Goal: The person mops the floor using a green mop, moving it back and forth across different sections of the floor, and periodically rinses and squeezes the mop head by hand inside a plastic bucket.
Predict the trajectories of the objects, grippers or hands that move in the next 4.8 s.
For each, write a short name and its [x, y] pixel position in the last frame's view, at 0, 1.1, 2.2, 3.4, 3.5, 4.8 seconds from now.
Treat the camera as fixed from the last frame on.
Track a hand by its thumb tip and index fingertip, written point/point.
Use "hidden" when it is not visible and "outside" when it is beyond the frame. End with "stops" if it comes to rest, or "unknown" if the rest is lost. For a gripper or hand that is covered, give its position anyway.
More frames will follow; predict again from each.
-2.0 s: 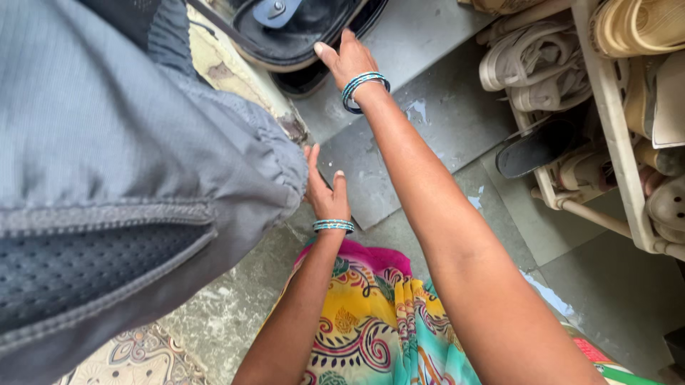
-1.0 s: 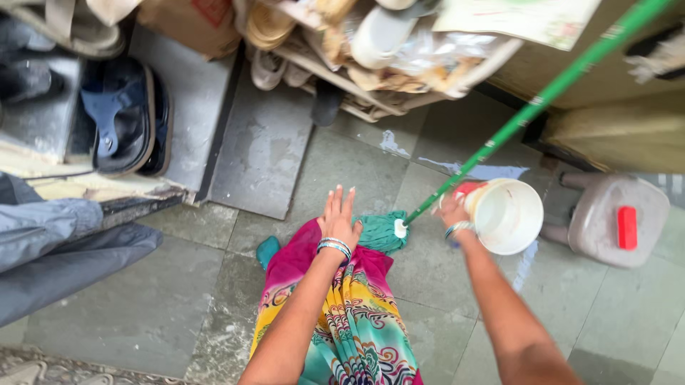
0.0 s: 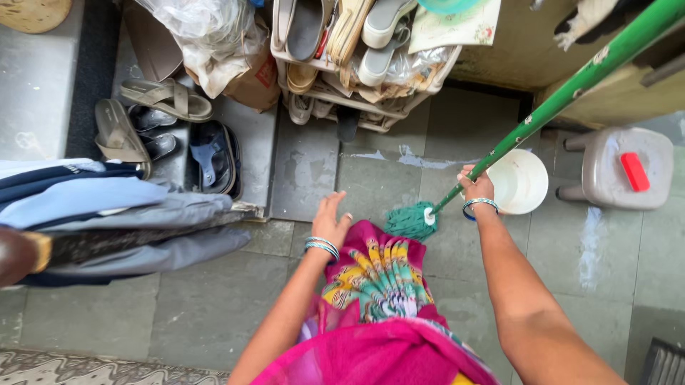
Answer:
green string mop: [487, 163] [499, 235] outside outside outside outside
left hand: [348, 216]/[342, 192] [543, 288]/[533, 267] outside outside outside outside
right hand: [458, 176]/[465, 168] [461, 244]/[460, 225] outside outside outside outside

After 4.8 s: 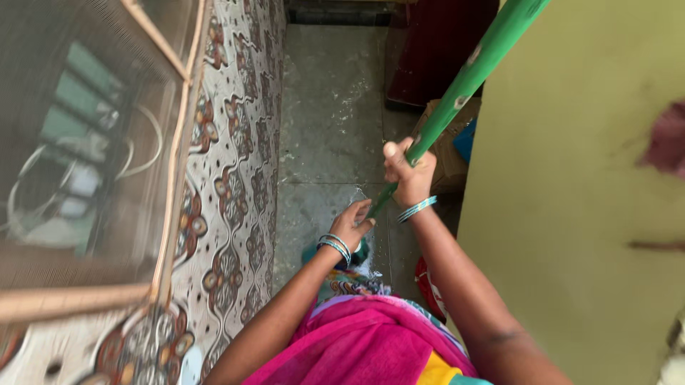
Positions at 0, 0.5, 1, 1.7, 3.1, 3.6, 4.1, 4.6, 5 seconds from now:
green string mop: [417, 150] [405, 15] outside outside outside outside outside outside [313, 21]
left hand: [373, 222]/[368, 199] [340, 122]/[339, 108] [335, 1]/outside outside outside outside outside outside outside
right hand: [390, 147]/[398, 161] outside outside outside [315, 6]/[316, 3] outside [355, 12]/[351, 6] [334, 47]/[333, 37] [321, 72]/[322, 72]

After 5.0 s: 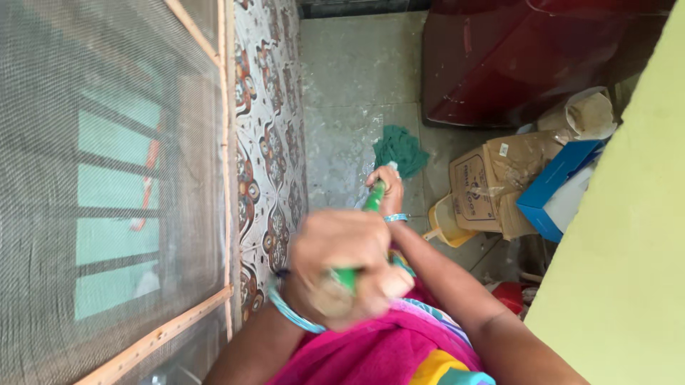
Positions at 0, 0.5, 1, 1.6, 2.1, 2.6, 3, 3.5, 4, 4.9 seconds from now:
green string mop: [377, 195] [376, 162] [396, 200] [430, 207] [385, 169] [403, 225] [373, 152] [375, 179] outside [460, 357]
left hand: [395, 269]/[368, 274] [394, 224]/[381, 236] [434, 283]/[431, 303] [558, 296]/[517, 317] [441, 226]/[433, 243] [563, 331]/[516, 343] [447, 224]/[434, 233] [447, 254]/[434, 271] outside outside
right hand: [370, 182]/[371, 184] [370, 151]/[376, 125] [380, 191]/[376, 187] [398, 191]/[399, 192] [364, 159]/[365, 136] [379, 210]/[380, 212] [377, 148]/[366, 131] [364, 169]/[350, 159] [338, 322]/[336, 320] [419, 295]/[419, 287]

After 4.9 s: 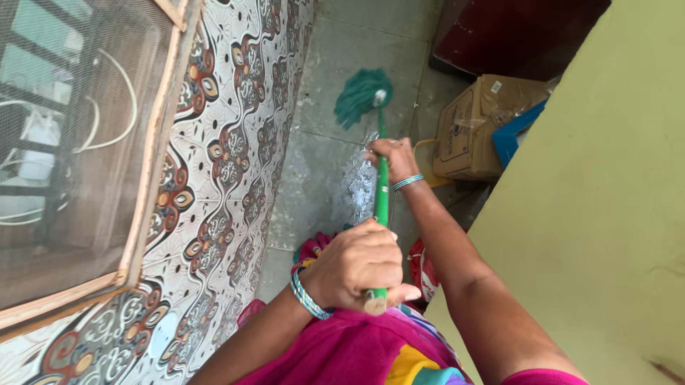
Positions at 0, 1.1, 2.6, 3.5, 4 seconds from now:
green string mop: [383, 176] [432, 146] [246, 365] [307, 235] [303, 303]
left hand: [414, 297]/[377, 284] [474, 212]/[431, 211] outside [305, 381]/[284, 355] outside
right hand: [366, 158]/[369, 151] [415, 130]/[418, 124] [254, 310]/[258, 304] [304, 210]/[315, 204] [312, 253]/[323, 252]

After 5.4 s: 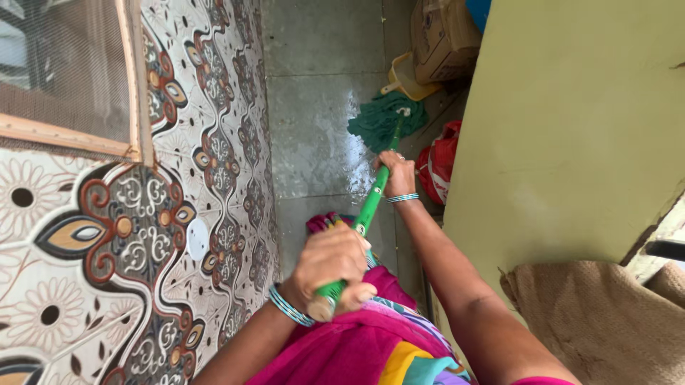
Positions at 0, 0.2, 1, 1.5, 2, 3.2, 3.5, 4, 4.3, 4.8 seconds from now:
green string mop: [378, 187] [375, 177] [421, 170] [337, 220] [250, 286] [350, 194] [432, 123] [429, 7] outside outside
left hand: [375, 289]/[351, 283] [339, 268]/[329, 248] [413, 245]/[395, 242] [332, 382]/[297, 377] outside [299, 263]/[292, 218] [353, 185]/[350, 170] [362, 104]/[358, 96] [358, 57]/[351, 31] [380, 6]/outside
right hand: [379, 169]/[380, 168] [375, 172]/[374, 170] [423, 159]/[420, 155] [340, 196]/[338, 194] [259, 240]/[261, 237] [352, 211]/[366, 208] [404, 102]/[412, 103] outside outside outside

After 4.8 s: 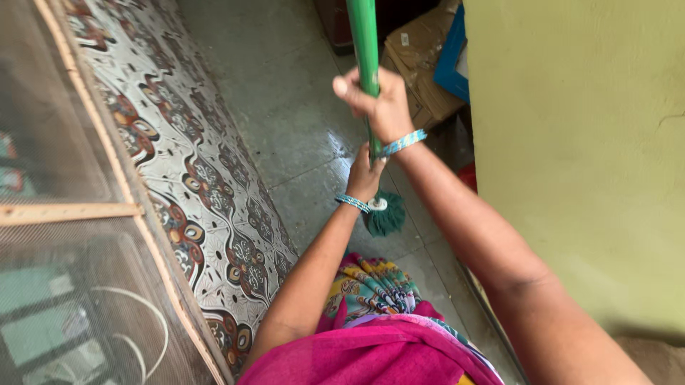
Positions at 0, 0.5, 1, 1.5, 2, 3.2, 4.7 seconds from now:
green string mop: [374, 134] [360, 120] [365, 132] [360, 136] [357, 134] [359, 130] [278, 188]
yellow plastic dustpan: [412, 126] [412, 126] [412, 126] [412, 126] [403, 139] [392, 148] [387, 171]
left hand: [385, 155]/[376, 141] [363, 146]/[357, 141] [371, 139]/[365, 137] [367, 134]/[364, 134] [363, 135]/[361, 134] [365, 129]/[363, 128] [329, 190]/[335, 199]
right hand: [338, 84]/[347, 90] [354, 99]/[350, 80] [403, 160]/[397, 159] [388, 162]/[389, 165] [398, 170]/[400, 171] [372, 191]/[374, 191] [428, 208]/[426, 203]

